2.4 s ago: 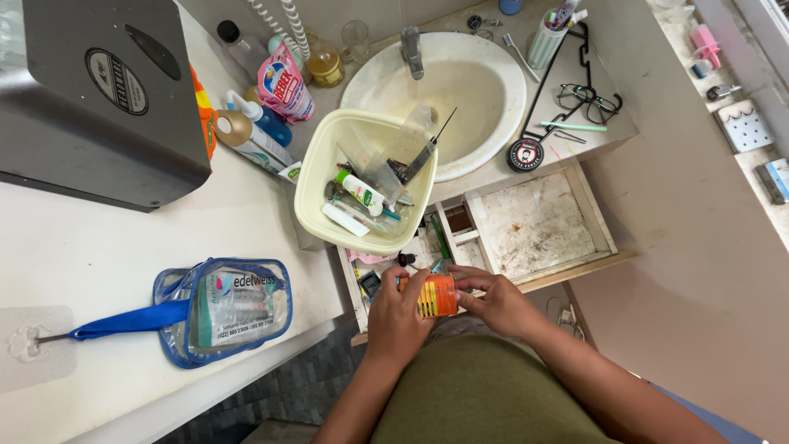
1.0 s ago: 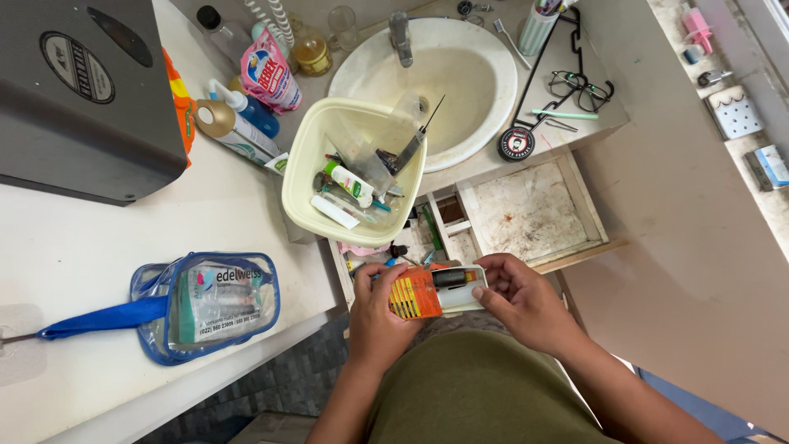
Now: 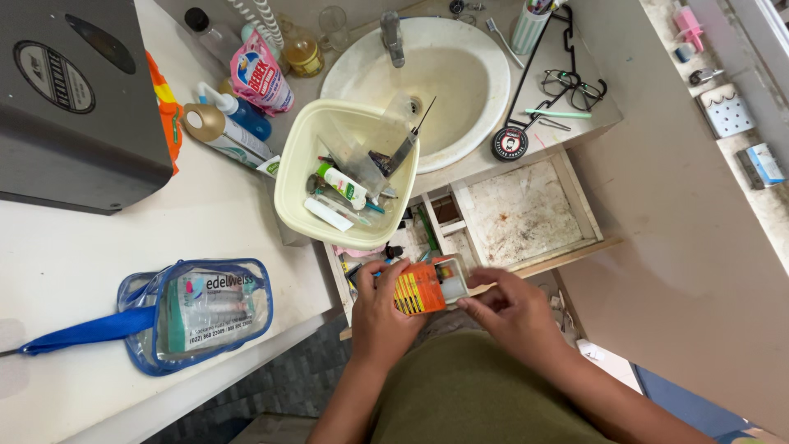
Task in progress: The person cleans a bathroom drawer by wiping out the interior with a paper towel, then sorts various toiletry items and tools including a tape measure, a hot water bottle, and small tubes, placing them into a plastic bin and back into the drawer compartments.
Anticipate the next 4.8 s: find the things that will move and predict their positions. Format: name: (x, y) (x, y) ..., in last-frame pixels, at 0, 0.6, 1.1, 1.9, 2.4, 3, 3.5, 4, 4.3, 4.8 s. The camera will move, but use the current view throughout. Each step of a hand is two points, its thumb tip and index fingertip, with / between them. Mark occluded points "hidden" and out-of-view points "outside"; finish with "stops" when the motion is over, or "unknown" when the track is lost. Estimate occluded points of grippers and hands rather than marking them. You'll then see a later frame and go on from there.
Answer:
small orange box: (419, 290) (422, 293) (425, 295) (380, 228) (416, 260) (428, 270) (515, 331) (553, 341) stops
left hand: (435, 305)/(406, 261) (440, 310)/(413, 263) (442, 311)/(412, 267) (403, 249)/(366, 209) (431, 277)/(395, 235) (449, 303)/(412, 248) (455, 329)/(446, 285) (456, 326)/(449, 289) (425, 332)/(413, 301) (351, 375)/(330, 358)
right hand: (462, 306)/(470, 275) (459, 317)/(449, 288) (467, 304)/(451, 286) (456, 275)/(455, 242) (439, 264)/(441, 261) (451, 270)/(454, 264) (564, 329)/(569, 332) (588, 366)/(585, 374) (530, 361)/(537, 362) (397, 281)/(386, 271)

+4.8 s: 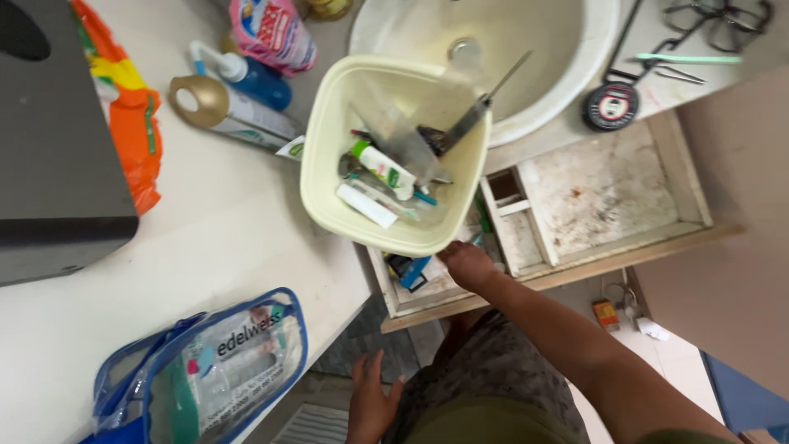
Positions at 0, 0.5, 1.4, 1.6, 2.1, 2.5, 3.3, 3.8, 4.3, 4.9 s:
small blue spray bottle: (415, 271) (415, 262) (570, 300) (532, 284) (521, 277) (547, 286) (643, 251) (646, 251) (637, 250) (544, 299)
left hand: (401, 376)/(377, 352) (391, 383)/(368, 359) (473, 347)/(466, 313) (497, 361)/(485, 311) (513, 395)/(517, 371) (429, 312)/(485, 305) (450, 311)/(468, 290) (445, 309)/(463, 290) (448, 305)/(466, 286) (520, 356)/(505, 303)
right hand: (451, 266)/(437, 253) (423, 275)/(427, 260) (562, 345)/(576, 318) (546, 338)/(541, 286) (546, 362)/(525, 268) (534, 353)/(540, 319) (639, 277)/(656, 228) (643, 271)/(659, 232) (632, 267)/(646, 227) (551, 347)/(557, 256)

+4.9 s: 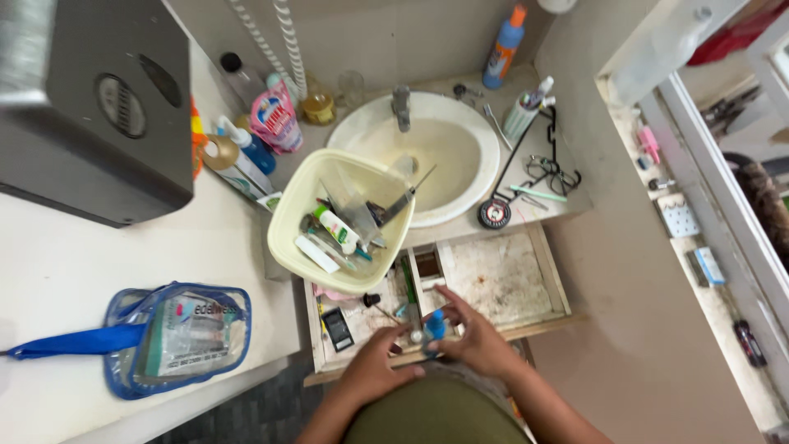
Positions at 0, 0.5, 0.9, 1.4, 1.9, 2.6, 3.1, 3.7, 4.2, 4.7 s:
small blue spray bottle: (435, 329) (420, 268) (537, 149) (530, 160) (519, 162) stops
pink mini hot water bottle: (330, 294) (330, 294) hidden hidden hidden hidden hidden (387, 320) (425, 307) (433, 305)
small clear plastic case: hidden hidden hidden hidden hidden hidden hidden (369, 327) (378, 322) (387, 329)
left hand: (413, 365)/(407, 326) (394, 338)/(370, 291) (373, 356)/(362, 341) (384, 364)/(374, 354) (375, 371)/(368, 360) (319, 399)/(314, 396) (326, 367)/(324, 360) (372, 320)/(369, 310) (377, 319)/(371, 313) (384, 327)/(378, 316)
right hand: (433, 351)/(440, 287) (407, 290)/(413, 265) (520, 158)/(538, 151) (522, 170)/(546, 151) (412, 336)/(406, 319) (349, 290)/(346, 276) (356, 304)/(352, 290) (383, 332)/(383, 323) (422, 307)/(420, 311) (441, 310)/(438, 302)

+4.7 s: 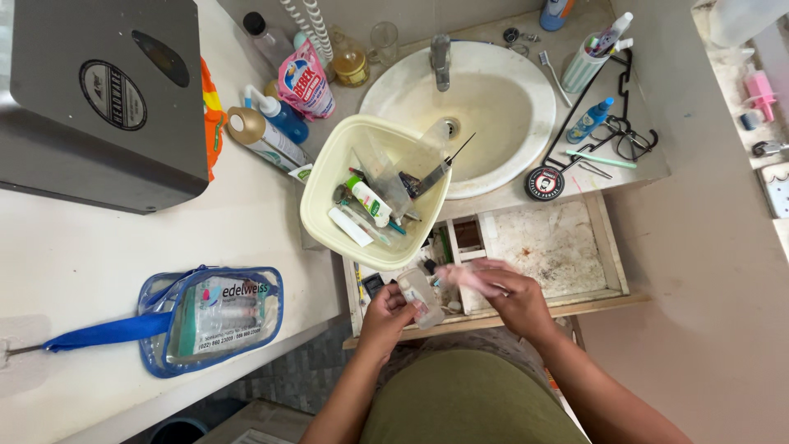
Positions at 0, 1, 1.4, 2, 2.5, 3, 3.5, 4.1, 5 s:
pink mini hot water bottle: (471, 277) (408, 224) (367, 191) stops
small clear plastic case: (420, 300) (401, 297) (385, 290) (390, 282) (393, 292) (390, 241) (348, 211) stops
left hand: (417, 301)/(411, 288) (390, 305)/(386, 293) (364, 304)/(358, 287) (356, 303)/(360, 280) (371, 324)/(351, 278) (367, 309)/(331, 266) (358, 314)/(346, 288) (349, 359)/(338, 346) (358, 336)/(352, 321)
right hand: (479, 289)/(475, 281) (407, 228)/(411, 217) (383, 273)/(382, 252) (383, 306)/(367, 289) (402, 286)/(383, 271) (398, 250)/(399, 228) (443, 287)/(441, 274) (400, 233)/(399, 215) (388, 269)/(387, 252)

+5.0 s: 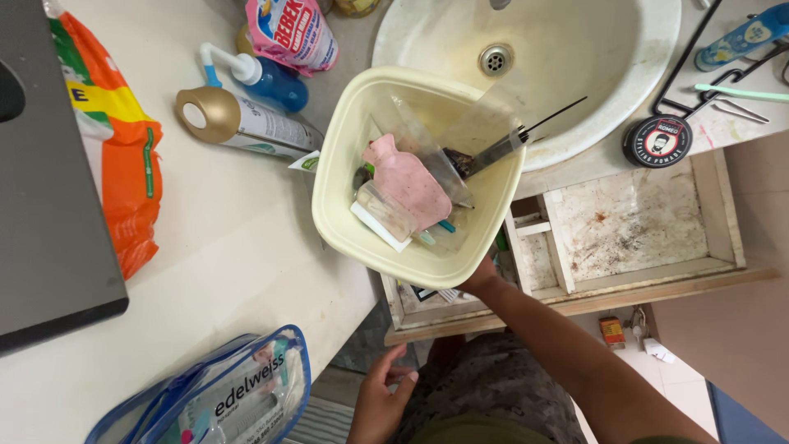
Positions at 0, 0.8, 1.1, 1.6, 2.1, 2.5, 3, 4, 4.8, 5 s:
small black tube: hidden (447, 323) (478, 351) (551, 419) (562, 429) (555, 429) (531, 430) (470, 383) stops
small black tube: hidden (460, 304) (504, 330) (609, 399) (631, 414) (626, 421) (605, 410) (565, 370) (557, 374) (558, 374)
small black tube: hidden (479, 315) (519, 351) (595, 417) (608, 429) (603, 432) (591, 430) stops
left hand: (414, 372)/(402, 346) (425, 365)/(421, 341) (462, 426)/(457, 404) outside outside outside outside outside outside outside
right hand: (437, 266)/(433, 244) (460, 341)/(444, 321) (497, 404)/(479, 368) outside outside outside outside outside outside outside

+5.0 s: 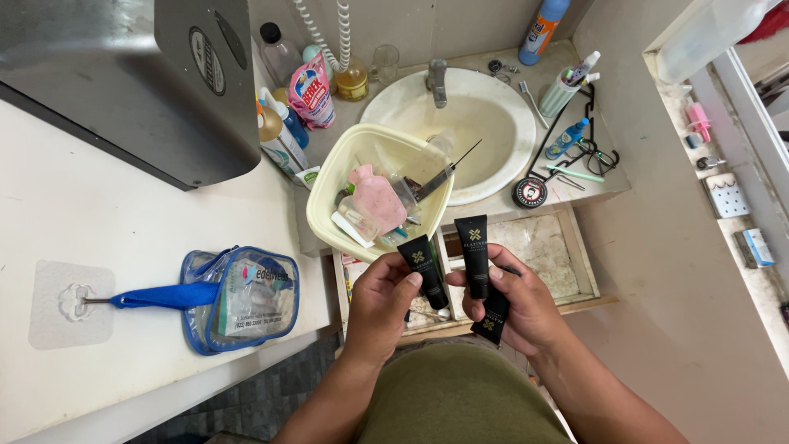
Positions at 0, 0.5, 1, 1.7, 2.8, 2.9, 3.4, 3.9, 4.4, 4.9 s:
small black tube: (424, 269) (440, 302) (370, 255) (369, 218) stops
small black tube: (473, 253) (507, 244) (408, 240) (422, 216) stops
small black tube: (493, 314) (473, 292) (457, 248) (386, 191) stops
black plug adapter: hidden hidden (423, 286) (423, 286) (415, 279) (415, 276) (474, 269) (511, 264) (507, 259) (503, 261)
left hand: (417, 276)/(421, 259) (477, 328)/(457, 290) (388, 246)/(391, 260) (391, 274)/(376, 240) (395, 301)/(393, 269) (410, 295)/(410, 261) (463, 281)/(460, 255) (499, 278)/(494, 254) (493, 267)/(486, 261) (483, 271)/(475, 273)
right hand: (493, 270)/(473, 250) (483, 252)/(485, 242) (450, 241)/(441, 252) (458, 317)/(459, 313) (410, 293)/(420, 271) (413, 293)/(421, 264) (475, 287)/(477, 258) (511, 282)/(502, 254) (503, 280)/(502, 253) (505, 281)/(505, 247)

